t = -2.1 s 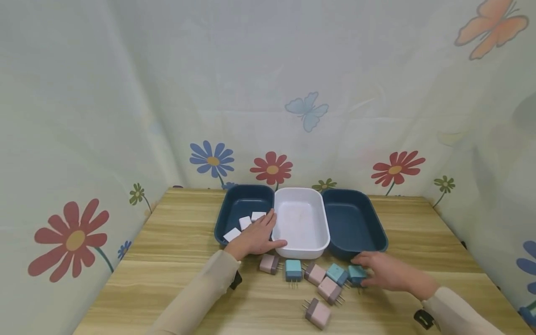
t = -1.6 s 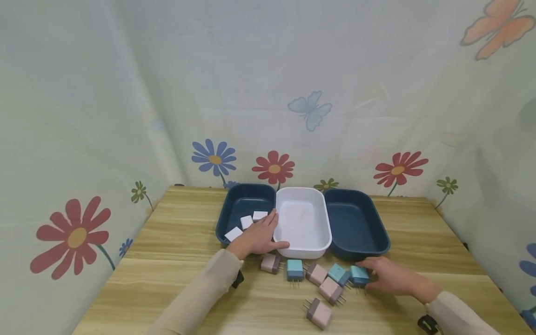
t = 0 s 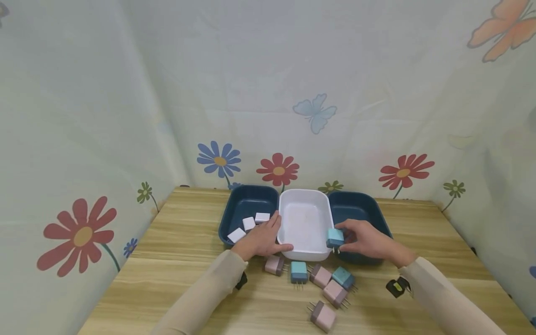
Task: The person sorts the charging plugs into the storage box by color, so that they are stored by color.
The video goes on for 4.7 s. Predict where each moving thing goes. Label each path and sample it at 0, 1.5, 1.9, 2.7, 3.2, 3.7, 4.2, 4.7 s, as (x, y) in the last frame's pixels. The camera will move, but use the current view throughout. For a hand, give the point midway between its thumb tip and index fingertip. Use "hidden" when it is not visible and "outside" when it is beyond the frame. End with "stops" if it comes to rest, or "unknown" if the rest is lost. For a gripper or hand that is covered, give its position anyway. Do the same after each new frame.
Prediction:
blue charging plug: (335, 238) (320, 219) (319, 218) (315, 225) stops
right hand: (329, 238) (315, 218) (313, 216) (315, 213) (323, 223) (334, 235) (337, 252) (340, 266)

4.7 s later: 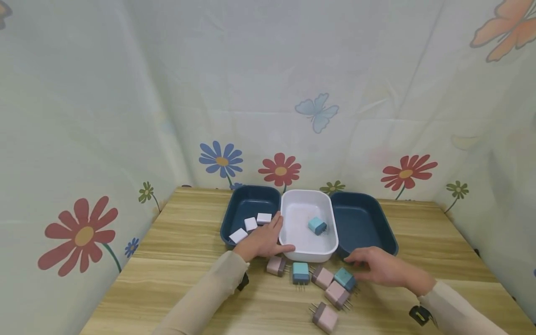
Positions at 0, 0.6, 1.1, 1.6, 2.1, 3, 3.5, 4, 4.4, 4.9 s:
blue charging plug: (344, 278) (344, 279) (344, 279) (347, 280) (350, 274) (341, 252) (332, 243) (323, 234) (316, 228) (311, 224)
right hand: (342, 267) (338, 276) (335, 277) (337, 278) (339, 272) (330, 252) (323, 243) (315, 234) (307, 229) (302, 224)

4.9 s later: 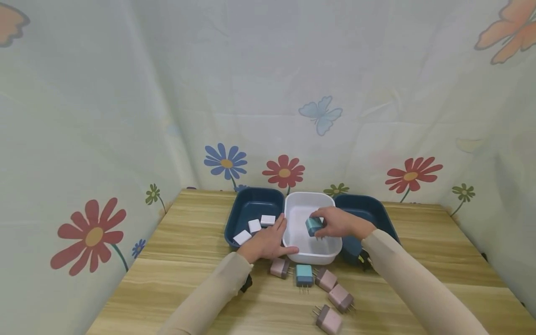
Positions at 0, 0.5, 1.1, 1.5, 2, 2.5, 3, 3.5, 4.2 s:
blue charging plug: (314, 226) (309, 224) (305, 223) (294, 224) stops
right hand: (305, 226) (301, 224) (297, 222) (298, 218) (304, 225) (307, 239) (308, 261) (304, 270) (299, 274)

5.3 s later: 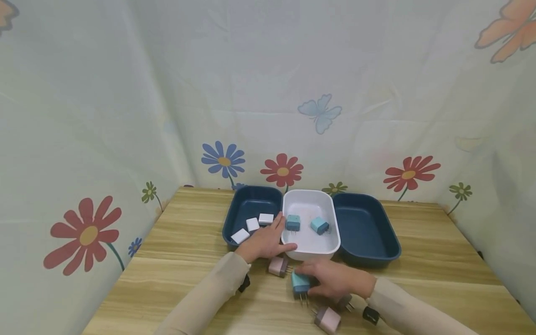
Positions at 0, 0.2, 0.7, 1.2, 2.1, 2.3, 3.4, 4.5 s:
blue charging plug: (301, 282) (303, 282) (316, 268) (326, 244) (320, 235) (319, 235) (314, 240) (313, 245)
right hand: (295, 279) (297, 279) (309, 266) (320, 243) (315, 234) (313, 233) (308, 238) (313, 232)

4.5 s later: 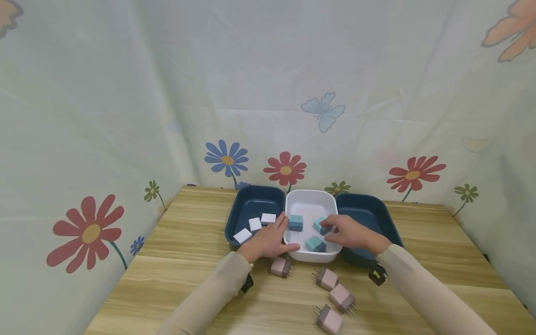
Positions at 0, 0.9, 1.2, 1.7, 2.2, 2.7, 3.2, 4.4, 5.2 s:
pink charging plug: (281, 267) (281, 267) (281, 267) (282, 267) (283, 269) (287, 275) (307, 272) (355, 237) (357, 233)
left hand: (288, 229) (284, 247) (282, 261) (281, 265) (281, 266) (286, 273) (306, 269) (352, 236) (355, 232)
right hand: (316, 231) (358, 224) (374, 229) (382, 237) stops

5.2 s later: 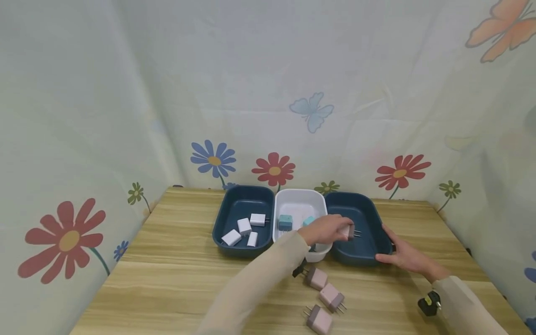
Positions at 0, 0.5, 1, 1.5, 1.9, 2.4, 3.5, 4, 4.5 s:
pink charging plug: (346, 232) (343, 227) (340, 223) (338, 222) (361, 226) stops
left hand: (344, 231) (340, 226) (336, 222) (333, 217) (327, 219) (327, 251) (316, 317) (314, 317) (312, 314)

